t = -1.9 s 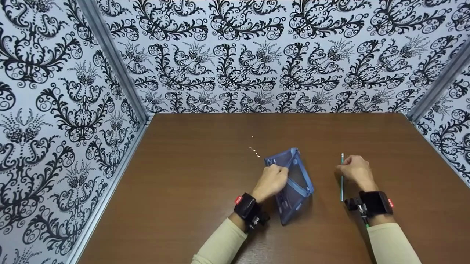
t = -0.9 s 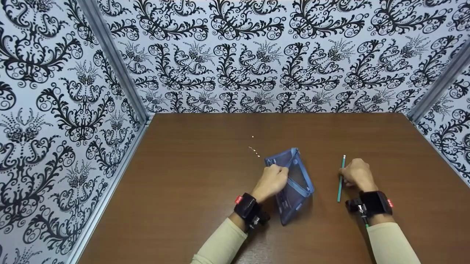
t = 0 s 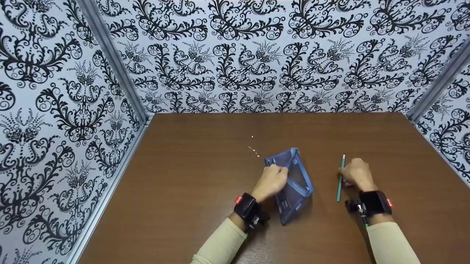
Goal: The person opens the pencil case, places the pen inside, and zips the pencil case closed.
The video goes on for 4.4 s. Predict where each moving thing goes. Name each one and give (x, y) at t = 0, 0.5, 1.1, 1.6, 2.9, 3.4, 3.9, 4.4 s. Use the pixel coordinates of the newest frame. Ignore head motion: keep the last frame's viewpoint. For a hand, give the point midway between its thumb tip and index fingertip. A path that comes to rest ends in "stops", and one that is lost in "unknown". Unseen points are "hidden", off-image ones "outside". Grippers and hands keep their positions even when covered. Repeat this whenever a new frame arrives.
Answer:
teal pencil with white tip: (341, 178) (341, 179) (339, 174) (337, 168) (330, 158) (324, 158) (317, 161) (311, 164)
right hand: (343, 176) (342, 175) (341, 170) (342, 163) (335, 154) (329, 155) (323, 156) (317, 161)

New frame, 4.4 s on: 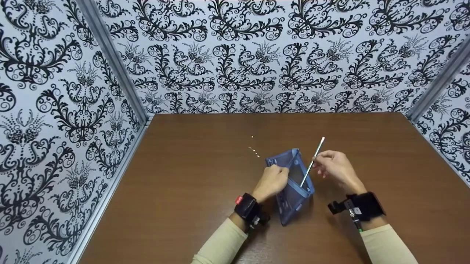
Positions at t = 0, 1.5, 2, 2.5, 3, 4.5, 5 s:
blue mesh zipper pencil case: (292, 184) (292, 185) (293, 184) (292, 183) (290, 182) (286, 171) (289, 172)
teal pencil with white tip: (311, 164) (301, 174) hidden hidden hidden hidden hidden
left hand: (286, 176) (287, 176) (286, 175) (285, 174) (284, 173) (277, 167) (263, 155)
right hand: (317, 161) (305, 174) (303, 175) (303, 176) (302, 188) (313, 181) (322, 177)

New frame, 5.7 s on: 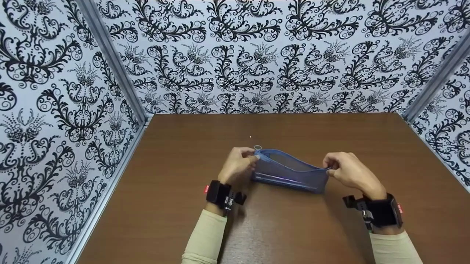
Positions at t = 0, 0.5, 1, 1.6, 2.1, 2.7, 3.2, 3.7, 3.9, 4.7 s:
blue mesh zipper pencil case: (289, 172) (291, 170) (285, 171) (295, 167) (295, 165) (282, 169) stops
left hand: (260, 158) (264, 163) (264, 162) (262, 160) (259, 160) (256, 160) (255, 161) (253, 161) (253, 160) (248, 159)
right hand: (329, 173) (327, 166) (287, 162) (259, 154) (259, 154) (261, 155) (266, 156) (270, 157) (270, 157) (280, 156)

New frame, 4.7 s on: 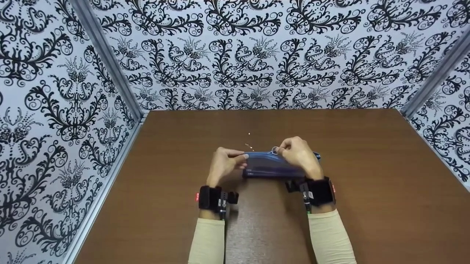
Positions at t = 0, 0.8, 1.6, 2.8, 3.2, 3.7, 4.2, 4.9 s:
left hand: (248, 157) (247, 157) (245, 156) (243, 154) (242, 152) stops
right hand: (280, 154) (287, 154) (291, 154) (300, 152) (302, 151) (307, 151) (315, 152) (312, 150)

